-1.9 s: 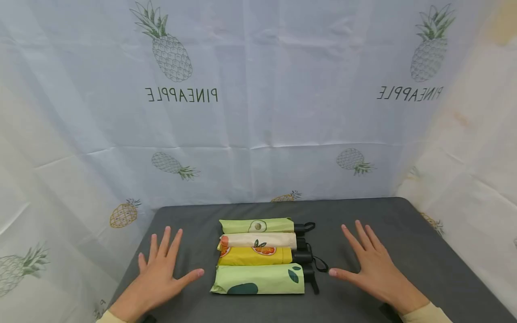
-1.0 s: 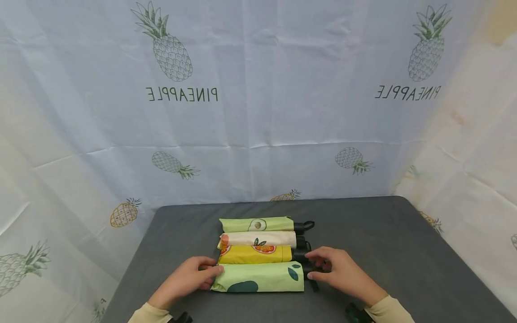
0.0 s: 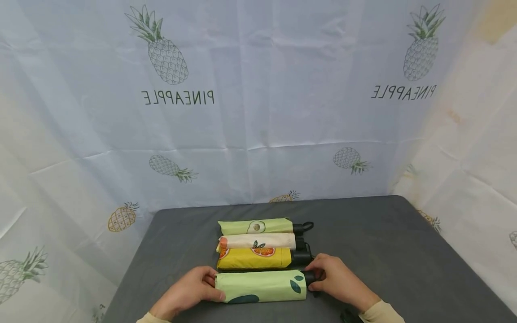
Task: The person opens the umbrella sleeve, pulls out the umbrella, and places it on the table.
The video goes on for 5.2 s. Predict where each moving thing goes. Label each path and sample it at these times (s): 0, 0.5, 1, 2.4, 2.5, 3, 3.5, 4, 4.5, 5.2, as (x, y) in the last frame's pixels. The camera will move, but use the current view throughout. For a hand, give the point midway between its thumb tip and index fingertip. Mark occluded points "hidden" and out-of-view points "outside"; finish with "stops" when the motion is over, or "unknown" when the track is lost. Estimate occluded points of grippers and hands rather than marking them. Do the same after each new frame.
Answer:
light green sleeve with dark leaf print: (261, 286) (259, 270) (255, 239) (265, 234) stops
black umbrella with yellow tip: (309, 277) (310, 264) (306, 233) (317, 228) (317, 228) (319, 228) (322, 228) (324, 228) stops
left hand: (220, 292) (220, 276) (217, 239) (229, 234) stops
right hand: (308, 286) (306, 267) (303, 235) (310, 230) (310, 230) (311, 230) (316, 229) (318, 225) (324, 221) (332, 217)

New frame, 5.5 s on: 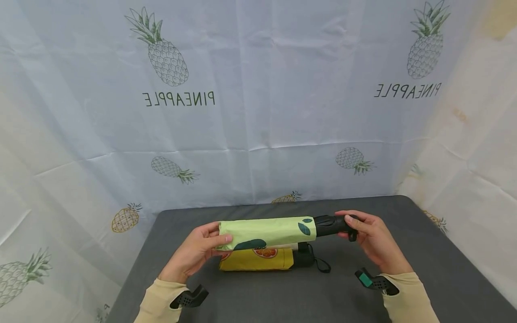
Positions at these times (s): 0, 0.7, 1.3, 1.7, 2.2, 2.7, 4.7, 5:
light green sleeve with dark leaf print: (267, 233) (268, 233) (267, 234) (266, 233) (267, 233) (267, 234) (262, 289) (263, 291)
black umbrella with yellow tip: (330, 225) (335, 225) (338, 224) (341, 224) (345, 225) (348, 225) (358, 218) (358, 220)
left hand: (230, 233) (230, 234) (229, 234) (228, 233) (227, 233) (227, 233) (229, 285) (227, 287)
right hand: (341, 217) (349, 217) (357, 216) (364, 215) (369, 215) (376, 216) (395, 216) (395, 221)

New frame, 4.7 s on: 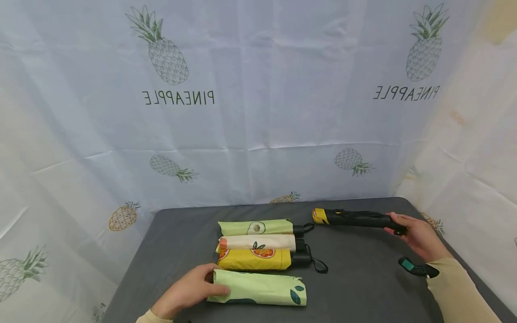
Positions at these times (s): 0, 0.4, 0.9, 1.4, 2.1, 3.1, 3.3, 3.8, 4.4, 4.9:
yellow sleeve with orange slice print: (254, 259) (254, 259) (254, 259) (254, 259) (255, 259) (254, 252) (255, 248) (256, 244) stops
black umbrella with light green tip: (301, 259) (301, 259) (301, 259) (301, 259) (298, 259) (303, 249) (305, 244) (305, 241) stops
left hand: (226, 285) (224, 287) (213, 276) (222, 267) (223, 272) (220, 263) (221, 258) (226, 243) stops

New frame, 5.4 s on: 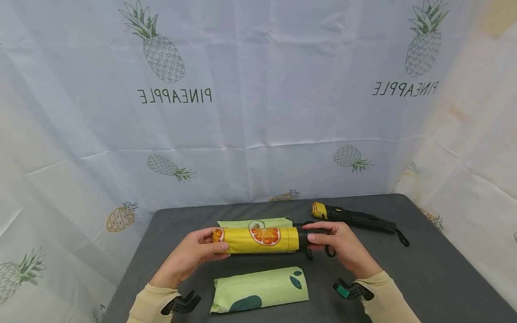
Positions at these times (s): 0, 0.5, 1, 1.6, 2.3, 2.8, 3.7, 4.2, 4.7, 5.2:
black umbrella with light green tip: (307, 236) (307, 236) (308, 235) (309, 234) (312, 233) (313, 233) (316, 232) stops
right hand: (308, 234) (310, 233) (313, 233) (317, 231) (321, 229) (324, 229) (326, 228) (329, 228) (331, 227) (334, 226)

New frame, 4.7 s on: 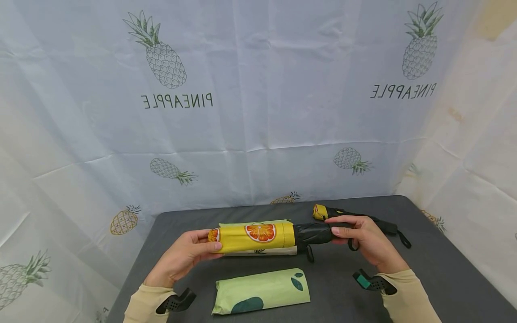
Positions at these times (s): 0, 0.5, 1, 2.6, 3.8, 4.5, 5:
yellow sleeve with orange slice print: (252, 237) (252, 237) (253, 237) (253, 266) stops
black umbrella with light green tip: (317, 233) (318, 233) (324, 234) (376, 238) hidden (375, 237) (375, 237)
left hand: (219, 241) (219, 241) (220, 242) (223, 266) (217, 250) (225, 250) (226, 260)
right hand: (331, 228) (334, 227) (338, 227) (406, 241) unknown

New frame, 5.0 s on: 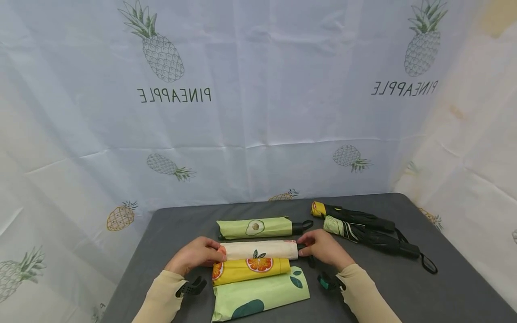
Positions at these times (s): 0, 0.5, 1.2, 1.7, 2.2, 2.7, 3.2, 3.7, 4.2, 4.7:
cream sleeve with peach print: (258, 250) (256, 237) (257, 230) (259, 230) (258, 230) (257, 230) (256, 231) stops
black folded umbrella: (301, 247) (301, 232) (307, 225) (310, 225) (310, 227) (310, 226) (312, 226) stops
left hand: (223, 257) (221, 245) (224, 231) (224, 231) (223, 231) stops
right hand: (299, 251) (297, 234) (300, 225) (305, 226) (309, 226) (315, 224) (317, 223) (321, 222) (327, 220) (330, 219)

